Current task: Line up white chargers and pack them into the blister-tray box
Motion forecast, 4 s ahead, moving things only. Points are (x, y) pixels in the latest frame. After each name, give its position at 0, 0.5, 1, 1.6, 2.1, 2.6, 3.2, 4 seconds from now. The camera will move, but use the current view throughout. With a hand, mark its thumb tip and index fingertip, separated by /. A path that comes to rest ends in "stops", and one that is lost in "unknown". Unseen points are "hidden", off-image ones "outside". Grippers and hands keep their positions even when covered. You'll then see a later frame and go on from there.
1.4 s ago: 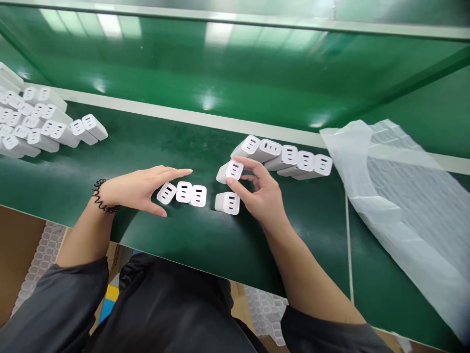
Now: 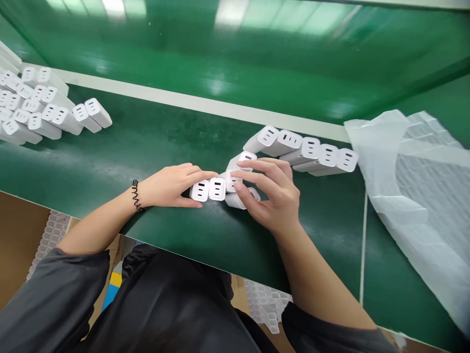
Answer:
white charger shell: (200, 191) (199, 190) (198, 189) (190, 166) (205, 136) (216, 137) stops
white charger shell: (217, 189) (217, 189) (215, 191) (206, 166) (222, 137) (233, 136) stops
white charger shell: (233, 181) (233, 182) (229, 199) (231, 198) (231, 198) (229, 196) (203, 204) (206, 209)
white charger shell: (244, 199) (244, 199) (244, 199) (244, 199) (249, 207) (240, 199) (224, 210) (226, 222)
left hand: (202, 205)/(216, 177) (207, 209)/(218, 176) (208, 206)/(215, 180) (204, 180)/(204, 158) (218, 153)/(218, 128) (224, 210)/(236, 173) (220, 223)/(237, 189) (214, 163)/(204, 115)
right hand: (235, 181)/(228, 176) (234, 188)/(228, 180) (233, 197)/(227, 198) (257, 183)/(236, 182) (253, 204)/(239, 180) (235, 211)/(229, 189) (234, 211)/(235, 191) (241, 171)/(245, 153)

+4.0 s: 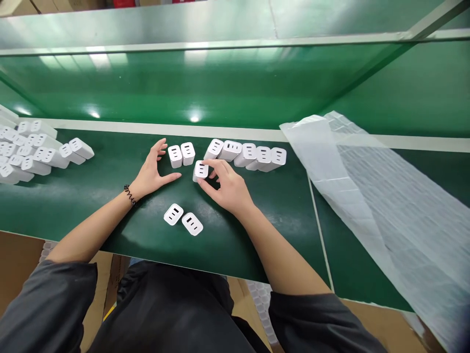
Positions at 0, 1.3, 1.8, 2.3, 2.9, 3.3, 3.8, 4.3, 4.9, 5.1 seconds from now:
white charger shell: (175, 156) (180, 170) (181, 170) (180, 168) stops
white charger shell: (188, 153) (195, 169) (196, 168) stops
white charger shell: (201, 171) (209, 166) (209, 166) (207, 166) (207, 166) (207, 166) (206, 166) (203, 163) stops
left hand: (181, 176)/(167, 140) (197, 180)/(198, 156) (198, 186)/(196, 156) (197, 185)/(194, 155) (197, 180)/(197, 155) (197, 179)/(198, 156) (197, 179)/(198, 155) (195, 180)/(196, 147) stops
right hand: (201, 179)/(201, 165) (208, 177)/(211, 161) (208, 177)/(210, 161) (208, 177)/(209, 162) (207, 177)/(208, 160) (208, 177)/(208, 158) (207, 177)/(206, 157) (206, 175)/(203, 158) (202, 179)/(194, 170) (203, 179)/(195, 170)

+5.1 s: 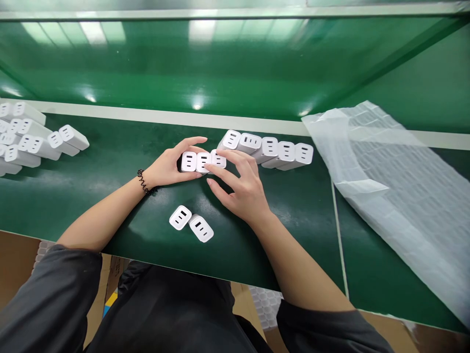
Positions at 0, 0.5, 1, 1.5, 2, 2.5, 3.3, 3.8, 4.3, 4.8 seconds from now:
white charger shell: (189, 162) (189, 163) (189, 163) (189, 164) (190, 166) (190, 164) (190, 164) (185, 152) (184, 157) (184, 157)
white charger shell: (203, 162) (204, 164) (204, 164) (204, 164) (205, 168) (210, 173) (212, 179) (222, 202) (213, 222) (207, 228)
white charger shell: (218, 159) (220, 157) (220, 157) (220, 157) (220, 157) (220, 157) (220, 157) (220, 157) (220, 157) (234, 178)
left hand: (202, 178)/(208, 140) (200, 180)/(209, 143) (201, 179)/(209, 143) (201, 178)/(209, 143) (202, 182)/(212, 146) (201, 180)/(213, 145) (203, 180)/(212, 145) (202, 166)/(194, 125) (197, 234)/(216, 183) (187, 242)/(186, 205)
right hand: (212, 177)/(205, 168) (211, 178)/(206, 171) (210, 178)/(205, 170) (208, 181)/(199, 173) (209, 180)/(204, 161) (211, 183)/(218, 160) (208, 188)/(222, 161) (225, 210)/(214, 192) (220, 234)/(191, 212) (224, 184)/(217, 168)

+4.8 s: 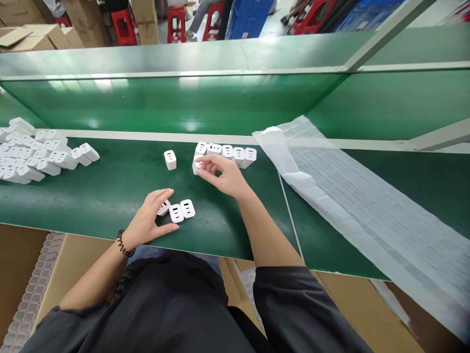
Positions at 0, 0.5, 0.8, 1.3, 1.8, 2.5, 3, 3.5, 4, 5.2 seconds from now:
white charger shell: (170, 160) (170, 160) (174, 158) (174, 155) (178, 156) (179, 156) (179, 157) (177, 157) (176, 157) (183, 148)
white charger shell: (198, 165) (185, 155) (182, 149) (183, 149) (188, 148) (190, 146) (191, 150) (190, 153) (189, 154) (193, 146)
left hand: (175, 220)/(172, 190) (177, 173)/(171, 148) (178, 165)/(176, 145) (182, 162)/(178, 145) (185, 163)/(184, 150) (184, 162)/(188, 148) (184, 163)/(189, 148) (181, 164)/(185, 150) (181, 164)/(184, 151) (180, 160)/(179, 134)
right hand: (197, 174)/(192, 165) (186, 177)/(185, 153) (187, 176)/(183, 157) (188, 175)/(183, 159) (192, 174)/(190, 152) (193, 175)/(192, 150) (193, 175)/(190, 155) (194, 175)/(189, 160) (194, 175)/(188, 160) (196, 171)/(191, 155)

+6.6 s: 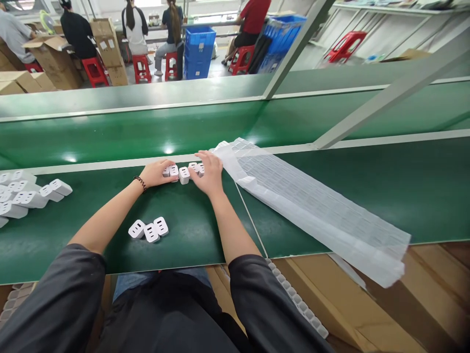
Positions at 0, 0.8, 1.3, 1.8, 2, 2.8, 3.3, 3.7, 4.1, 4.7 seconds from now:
white charger shell: (166, 172) (181, 169) (190, 166) (186, 161) (182, 161) (162, 167) stops
white charger shell: (161, 227) (161, 227) (161, 227) (161, 227) (161, 227) (161, 227) (162, 229) (163, 232) (164, 233) (131, 228)
white charger shell: (137, 229) (137, 229) (137, 229) (137, 229) (137, 229) (137, 229) (138, 231) (140, 238) (137, 247) (133, 260)
white charger shell: (174, 172) (190, 168) (198, 165) (191, 161) (187, 160) (170, 166) stops
white charger shell: (151, 233) (151, 233) (151, 233) (151, 233) (151, 233) (151, 233) (151, 234) (150, 236) (154, 237) (132, 246)
white charger shell: hidden (207, 170) (207, 170) (202, 162) stops
left hand: (177, 178)/(175, 166) (189, 175)/(188, 162) (200, 173)/(200, 156) (195, 166)/(193, 155) (192, 167)/(190, 151) (106, 247)/(109, 228) (142, 245)/(141, 217) (145, 249)/(143, 222) (167, 245)/(163, 222) (116, 223)/(135, 225)
right hand: (190, 169)/(193, 157) (200, 173)/(202, 163) (210, 178)/(211, 158) (203, 169)/(205, 152) (207, 169)/(208, 150) (188, 189)/(181, 175) (159, 242)/(153, 220) (161, 242)/(155, 221) (174, 239)/(161, 215) (140, 256)/(133, 239)

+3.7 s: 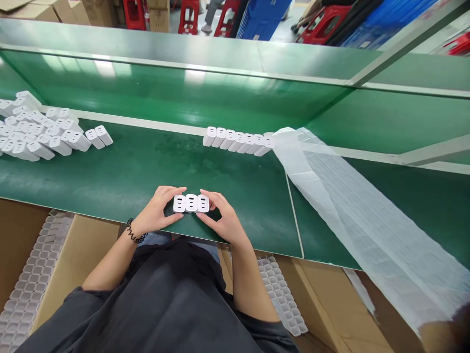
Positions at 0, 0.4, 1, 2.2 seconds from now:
white charger shell: (203, 203) (204, 204) (176, 191) (48, 246)
white charger shell: (179, 203) (176, 210) (172, 220) (29, 251)
white charger shell: (191, 203) (193, 206) (174, 208) (40, 248)
left hand: (183, 214)/(187, 189) (206, 216)/(206, 193) (164, 182)/(178, 189) (48, 249)/(35, 250)
right hand: (200, 212)/(199, 191) (212, 212)/(208, 186) (185, 219)/(186, 201) (71, 212)/(64, 202)

